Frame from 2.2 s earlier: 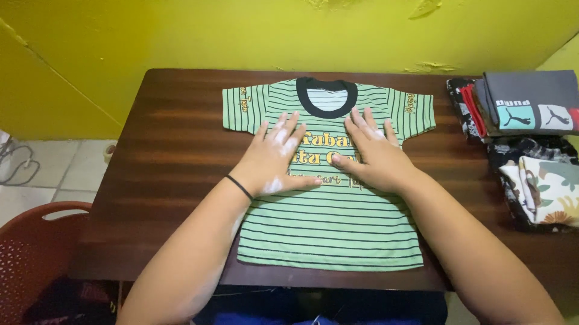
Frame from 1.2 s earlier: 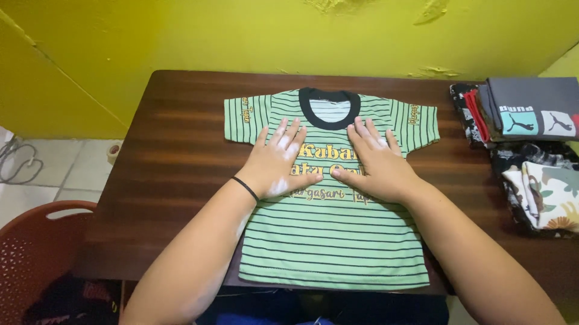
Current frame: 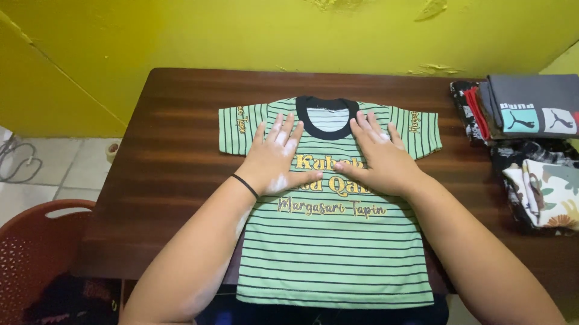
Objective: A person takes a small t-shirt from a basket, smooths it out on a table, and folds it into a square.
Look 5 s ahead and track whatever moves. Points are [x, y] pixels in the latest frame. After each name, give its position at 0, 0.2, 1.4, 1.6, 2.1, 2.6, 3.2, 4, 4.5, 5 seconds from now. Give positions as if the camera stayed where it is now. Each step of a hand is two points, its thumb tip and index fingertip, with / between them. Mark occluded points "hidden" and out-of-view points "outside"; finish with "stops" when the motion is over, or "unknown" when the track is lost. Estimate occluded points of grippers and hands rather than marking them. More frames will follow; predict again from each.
left hand: [325, 178]/[300, 127] [324, 183]/[302, 130] [328, 170]/[310, 126] [339, 193]/[328, 141] [312, 158]/[283, 118] [299, 147]/[263, 107] [326, 180]/[306, 129] [331, 191]/[314, 136] [315, 166]/[285, 122] [335, 191]/[317, 137]
right hand: [333, 167]/[352, 123] [332, 172]/[351, 127] [337, 166]/[358, 125] [322, 180]/[335, 132] [352, 152]/[372, 118] [367, 139]/[396, 105] [333, 169]/[347, 127] [329, 178]/[344, 132] [348, 159]/[369, 122] [326, 182]/[339, 135]

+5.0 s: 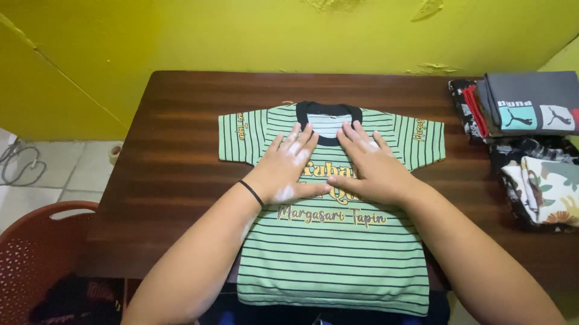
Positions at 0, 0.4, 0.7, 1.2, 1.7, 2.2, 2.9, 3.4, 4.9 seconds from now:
left hand: [334, 191]/[316, 137] [320, 174]/[291, 126] [338, 190]/[316, 135] [327, 184]/[305, 131] [333, 179]/[317, 135] [318, 171]/[294, 128] [329, 185]/[305, 132] [325, 168]/[303, 129] [322, 182]/[294, 129]
right hand: [325, 182]/[338, 134] [344, 160]/[366, 122] [324, 176]/[334, 135] [336, 169]/[355, 126] [326, 172]/[337, 132] [351, 152]/[365, 122] [329, 172]/[345, 131] [332, 170]/[344, 130] [336, 164]/[360, 127]

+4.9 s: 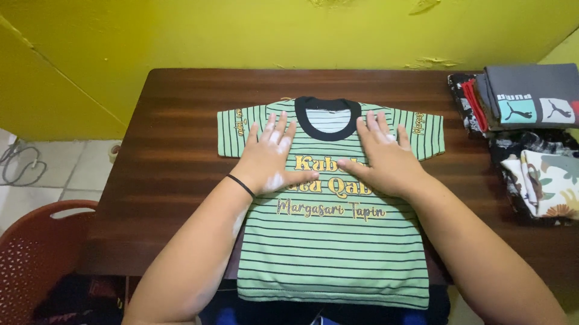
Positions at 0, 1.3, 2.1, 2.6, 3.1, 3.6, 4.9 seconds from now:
left hand: [322, 178]/[293, 125] [320, 176]/[291, 125] [333, 190]/[318, 139] [338, 203]/[321, 141] [333, 189]/[311, 136] [338, 203]/[324, 145] [333, 192]/[317, 137]
right hand: [336, 160]/[359, 123] [338, 162]/[358, 121] [330, 172]/[346, 127] [321, 187]/[322, 138] [330, 171]/[358, 127] [318, 187]/[331, 138] [325, 178]/[339, 132]

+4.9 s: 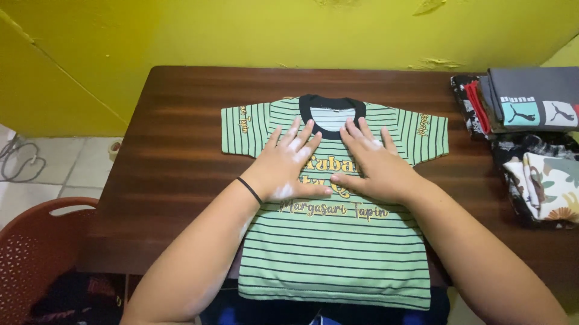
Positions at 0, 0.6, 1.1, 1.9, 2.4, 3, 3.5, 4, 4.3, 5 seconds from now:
green striped t-shirt: [333, 191] [333, 191] [332, 191] [336, 186] [335, 184] [340, 178] [341, 175] [342, 174] stops
left hand: [336, 193]/[319, 137] [320, 176]/[297, 124] [336, 215]/[319, 139] [314, 211]/[305, 126] [310, 226]/[311, 135] [301, 213]/[301, 137] [295, 186]/[292, 121] [334, 231]/[317, 144] [319, 216]/[301, 133] [341, 240]/[330, 155]
right hand: [328, 179]/[341, 132] [348, 156]/[362, 119] [334, 177]/[343, 128] [349, 165]/[363, 128] [340, 173]/[346, 130] [351, 159]/[367, 122] [372, 159]/[390, 131] [364, 163]/[374, 122] [367, 158]/[382, 122] [353, 166]/[364, 125]

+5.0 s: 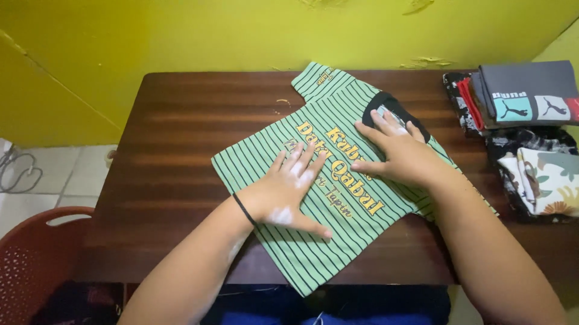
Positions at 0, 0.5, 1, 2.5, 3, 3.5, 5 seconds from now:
green striped t-shirt: [336, 172] [329, 167] [324, 160] [317, 158] [320, 152] [322, 151] [323, 157]
left hand: [336, 242]/[323, 157] [316, 223]/[303, 137] [288, 184]/[269, 122] [302, 181]/[283, 139] [299, 173]/[286, 130] [299, 198]/[284, 130] [285, 221]/[291, 140]
right hand: [347, 168]/[357, 126] [366, 170]/[376, 132] [368, 156]/[376, 123] [355, 156]/[363, 120] [364, 149]/[378, 119] [357, 144]/[370, 114] [376, 159]/[377, 119]

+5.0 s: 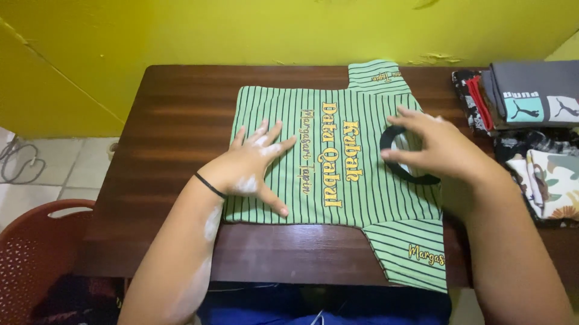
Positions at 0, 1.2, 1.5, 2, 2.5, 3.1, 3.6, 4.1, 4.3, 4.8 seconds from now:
green striped t-shirt: [328, 154] [326, 138] [323, 133] [322, 131] [320, 124] [320, 124] [318, 120] [319, 117] [319, 116] [322, 128]
left hand: [288, 219]/[296, 137] [305, 215]/[299, 135] [304, 206]/[294, 129] [299, 196]/[297, 133] [305, 192]/[303, 139] [270, 187]/[272, 177] [279, 166]/[274, 158] [257, 155]/[263, 147] [256, 151]/[255, 145] [250, 156]/[259, 154]
right hand: [382, 158]/[384, 117] [378, 184]/[377, 149] [374, 156]/[371, 140] [378, 156]/[376, 147] [380, 163]/[375, 148] [389, 227]/[382, 186] [370, 190]/[373, 157] [389, 184]/[378, 160] [410, 162]/[391, 151] [424, 151]/[419, 155]

